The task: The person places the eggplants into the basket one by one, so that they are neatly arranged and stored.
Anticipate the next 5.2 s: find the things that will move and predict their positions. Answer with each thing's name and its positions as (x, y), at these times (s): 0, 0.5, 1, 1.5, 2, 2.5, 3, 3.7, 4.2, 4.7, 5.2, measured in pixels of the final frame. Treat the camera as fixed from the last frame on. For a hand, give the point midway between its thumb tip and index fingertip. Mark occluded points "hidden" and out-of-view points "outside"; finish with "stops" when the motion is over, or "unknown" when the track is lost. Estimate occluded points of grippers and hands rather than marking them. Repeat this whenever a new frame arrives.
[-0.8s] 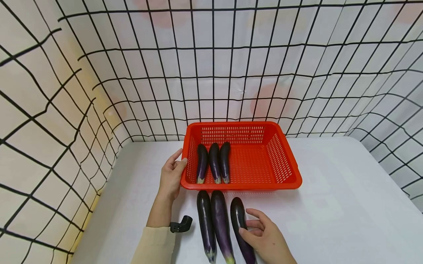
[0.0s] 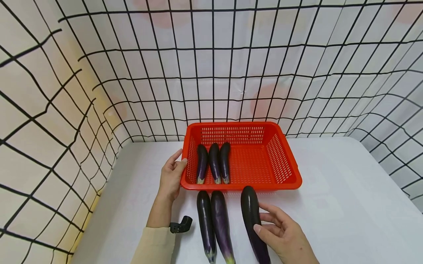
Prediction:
small dark purple eggplant: (254, 225) (271, 206) (278, 182) (267, 162) (254, 154) (241, 151) (237, 153) (236, 161) stops
right hand: (257, 212) (275, 190) (283, 168) (274, 147) (259, 141) (245, 141) (241, 143) (240, 152) (239, 153) (239, 153) (243, 146)

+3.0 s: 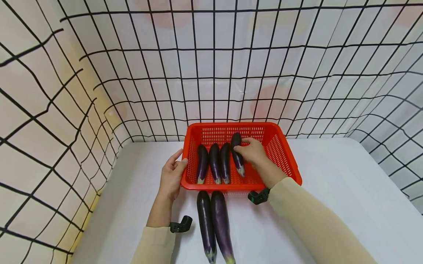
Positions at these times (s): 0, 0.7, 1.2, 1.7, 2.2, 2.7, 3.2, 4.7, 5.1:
small dark purple eggplant: (237, 153) (236, 161) stops
right hand: (241, 144) (240, 152) (239, 154) (239, 153) (243, 146) (247, 140) (252, 157) (222, 210) (222, 210)

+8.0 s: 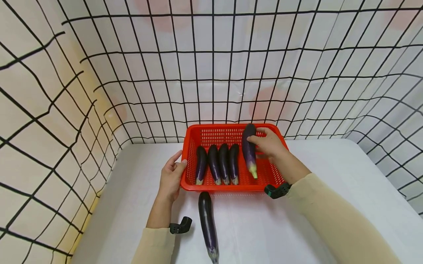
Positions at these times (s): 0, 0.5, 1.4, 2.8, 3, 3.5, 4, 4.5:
thick purple eggplant with yellow-green stem: (249, 150) (249, 152) (245, 161) stops
right hand: (255, 132) (254, 136) (250, 147) (255, 133) (254, 136) (248, 181) (225, 209) (207, 211)

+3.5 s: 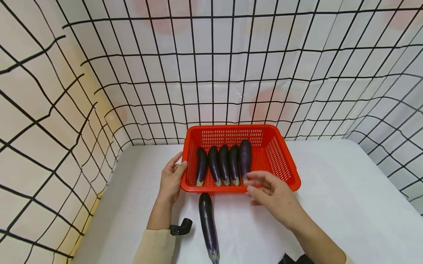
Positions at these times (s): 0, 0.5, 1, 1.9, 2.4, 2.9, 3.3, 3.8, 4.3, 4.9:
long dark eggplant with gray-green stem: (208, 228) (208, 228) (209, 227) (214, 231) (232, 225) (271, 176) (276, 159) (266, 152) (259, 160) (256, 164)
right hand: (248, 182) (226, 211) (208, 212) (212, 218) (233, 207) (274, 161) (279, 146) (270, 140) (262, 147) (261, 154)

